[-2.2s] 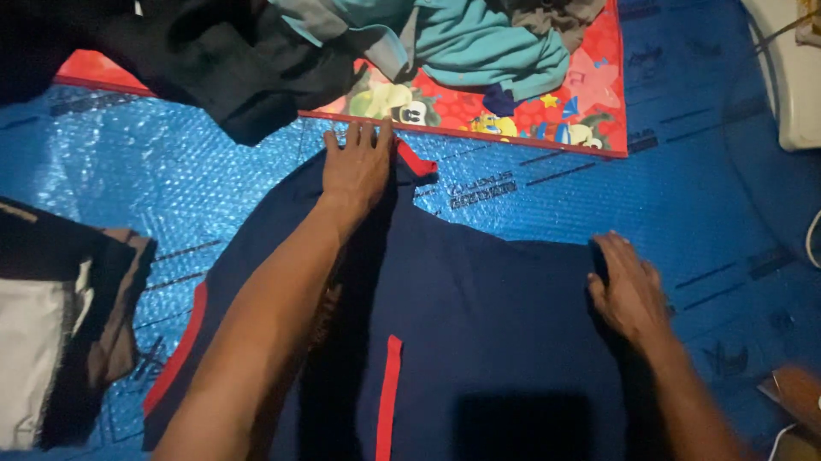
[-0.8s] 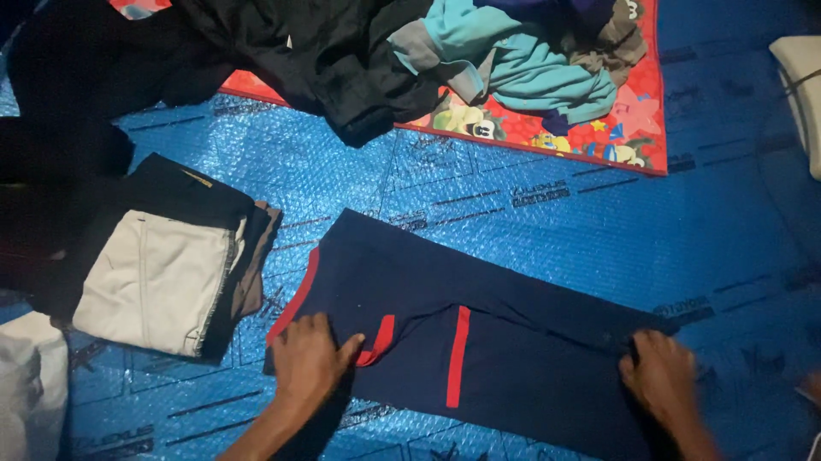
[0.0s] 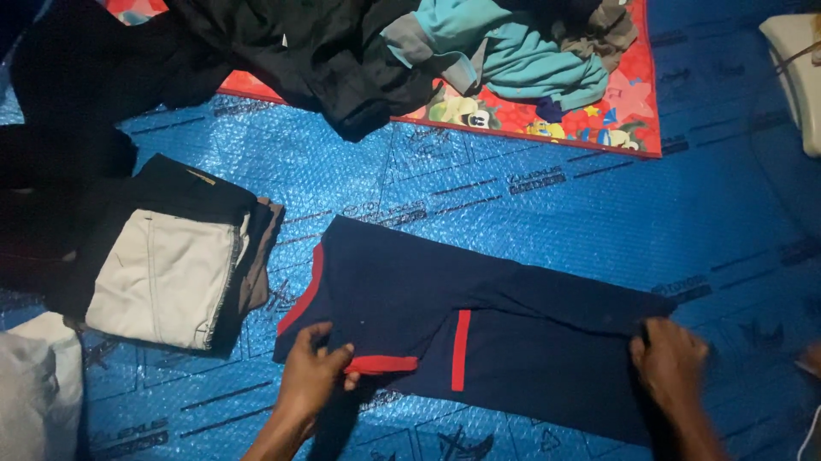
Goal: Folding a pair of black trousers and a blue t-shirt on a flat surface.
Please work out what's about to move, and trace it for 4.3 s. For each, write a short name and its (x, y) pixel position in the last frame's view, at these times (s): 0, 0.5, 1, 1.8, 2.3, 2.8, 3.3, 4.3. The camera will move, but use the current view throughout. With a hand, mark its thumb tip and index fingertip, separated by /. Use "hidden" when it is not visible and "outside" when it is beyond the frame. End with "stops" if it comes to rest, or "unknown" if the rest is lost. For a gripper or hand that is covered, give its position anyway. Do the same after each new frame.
left hand: (350, 346)/(329, 326) (367, 366)/(342, 333) (414, 372)/(420, 353) (336, 220)/(322, 231) (315, 231)/(308, 235) (345, 258)/(327, 241) (435, 358)/(418, 325) (409, 290)/(417, 265)
right hand: (634, 344)/(645, 329) (630, 348)/(644, 321) (636, 342)/(643, 324) (654, 302)/(661, 318) (664, 298)/(664, 310) (644, 318)/(662, 312) (607, 335)/(615, 320) (623, 325)/(625, 313)

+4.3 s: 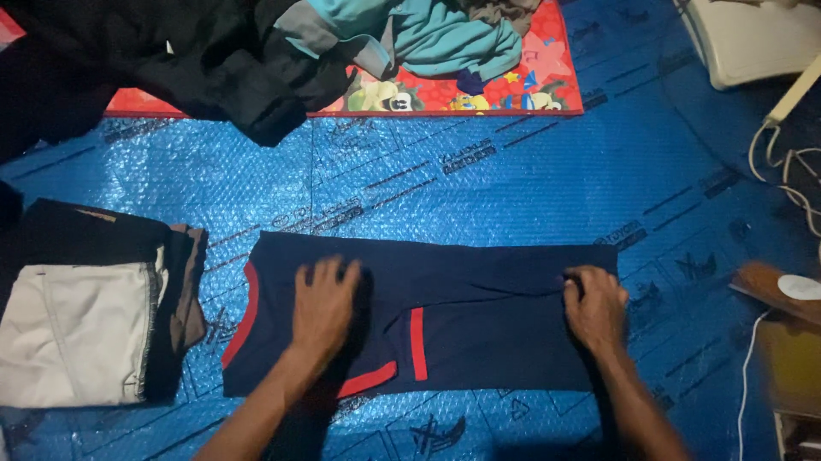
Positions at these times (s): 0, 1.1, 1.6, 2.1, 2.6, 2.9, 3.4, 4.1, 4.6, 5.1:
left hand: (349, 290)/(353, 262) (406, 318)/(410, 293) (410, 316)/(413, 296) (407, 324)/(412, 300) (408, 323)/(410, 303) (406, 325)/(410, 304) (398, 319)/(401, 299) (383, 293)/(373, 272) (340, 280)/(327, 246) (357, 286)/(327, 249)
right hand: (568, 283)/(568, 271) (562, 295)/(567, 282) (619, 284)/(629, 285) (608, 286)/(620, 286) (607, 285)/(616, 285) (605, 283)/(618, 282) (635, 269)/(634, 275) (625, 275)/(638, 269) (600, 255)/(607, 249) (582, 273)/(586, 260)

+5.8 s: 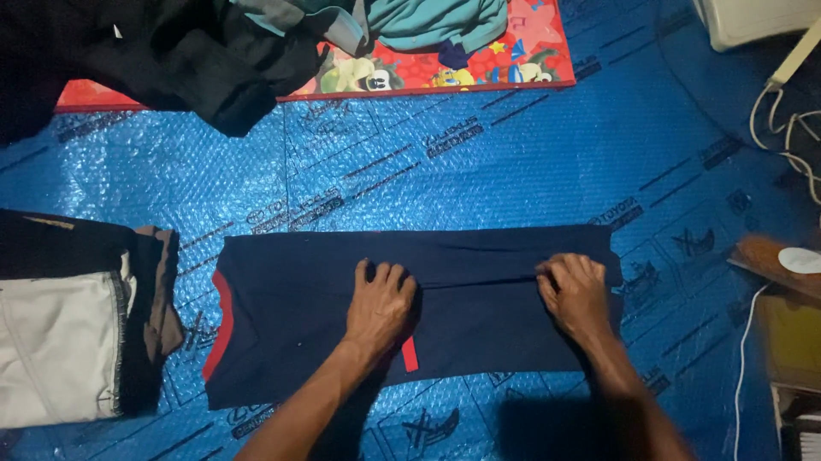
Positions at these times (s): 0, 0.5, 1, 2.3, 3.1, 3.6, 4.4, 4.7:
left hand: (406, 296)/(410, 277) (396, 280)/(391, 258) (395, 283)/(374, 238) stops
right hand: (540, 278)/(542, 268) (510, 277)/(504, 262) (552, 244)/(555, 226) (502, 241)/(507, 234) (481, 239)/(486, 229) (486, 233)/(490, 231) (428, 262)/(430, 237) (454, 251)/(464, 220)

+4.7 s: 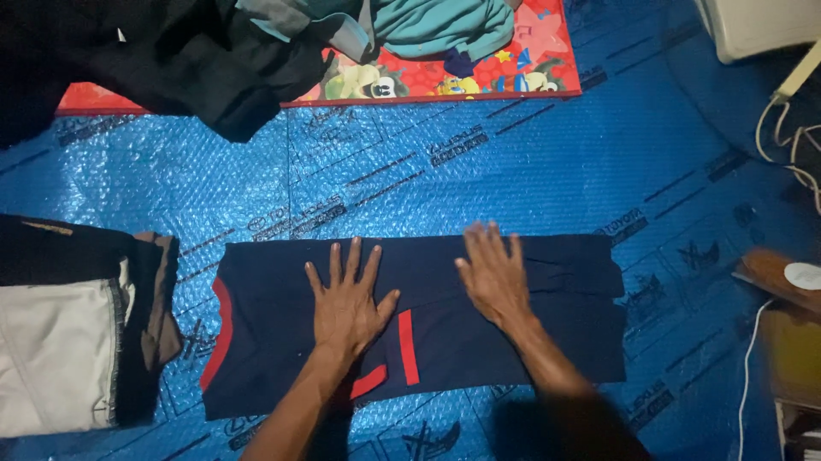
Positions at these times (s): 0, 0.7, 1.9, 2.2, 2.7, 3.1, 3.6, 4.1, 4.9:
right hand: (461, 259)/(471, 228) (594, 242)/(613, 246) (554, 240)/(561, 238) (518, 247)/(521, 238) (515, 247)/(522, 238) (521, 248)/(528, 238) (484, 273)/(533, 233) (503, 247)/(503, 238) (507, 249)/(510, 239)

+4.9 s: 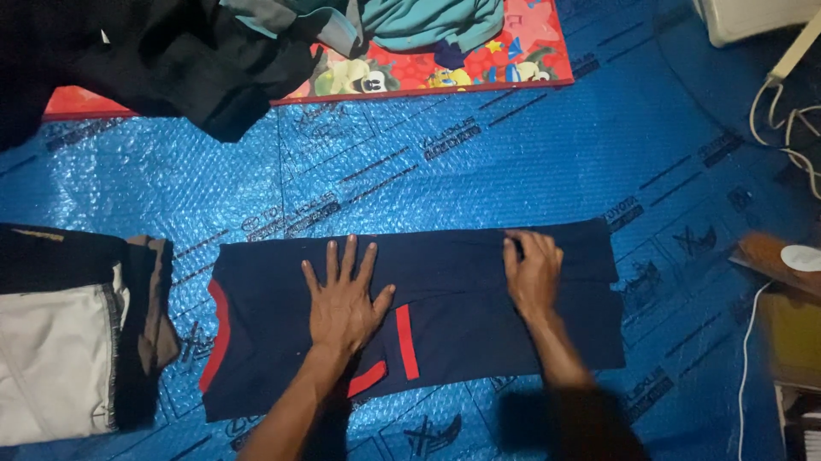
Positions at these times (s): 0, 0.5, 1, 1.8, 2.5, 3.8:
left hand: (392, 287)/(371, 245) (392, 288)/(372, 246) (391, 289)/(370, 246) (328, 314)/(303, 275) (326, 291)/(315, 247) (57, 365)/(51, 360)
right hand: (506, 244)/(509, 234) (494, 230)/(494, 228) (573, 228)/(578, 214) (538, 271)/(548, 238) (539, 267)/(556, 237) (538, 262)/(554, 233)

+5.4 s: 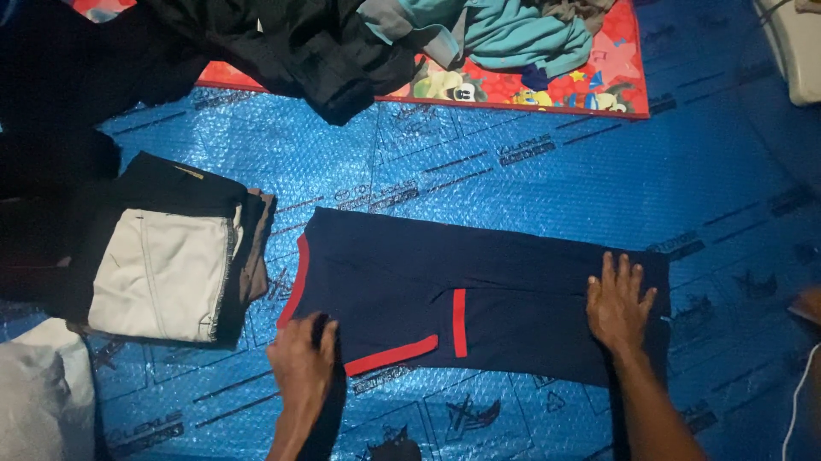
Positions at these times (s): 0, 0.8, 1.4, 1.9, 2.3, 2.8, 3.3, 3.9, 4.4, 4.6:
left hand: (328, 324)/(314, 317) (231, 327)/(168, 325) (446, 320)/(443, 270) (444, 324)/(441, 278) (441, 324)/(444, 285) (440, 317)/(434, 273) (441, 324)/(451, 288) (436, 323)/(441, 287) (465, 314)/(466, 280) (472, 300)/(479, 275)
right hand: (593, 279)/(610, 255) (594, 280)/(614, 256) (521, 276)/(531, 244) (560, 296)/(573, 268) (476, 313)/(474, 281) (620, 312)/(636, 288) (491, 283)/(495, 278) (483, 282)/(486, 281) (567, 290)/(569, 284) (620, 316)/(625, 309)

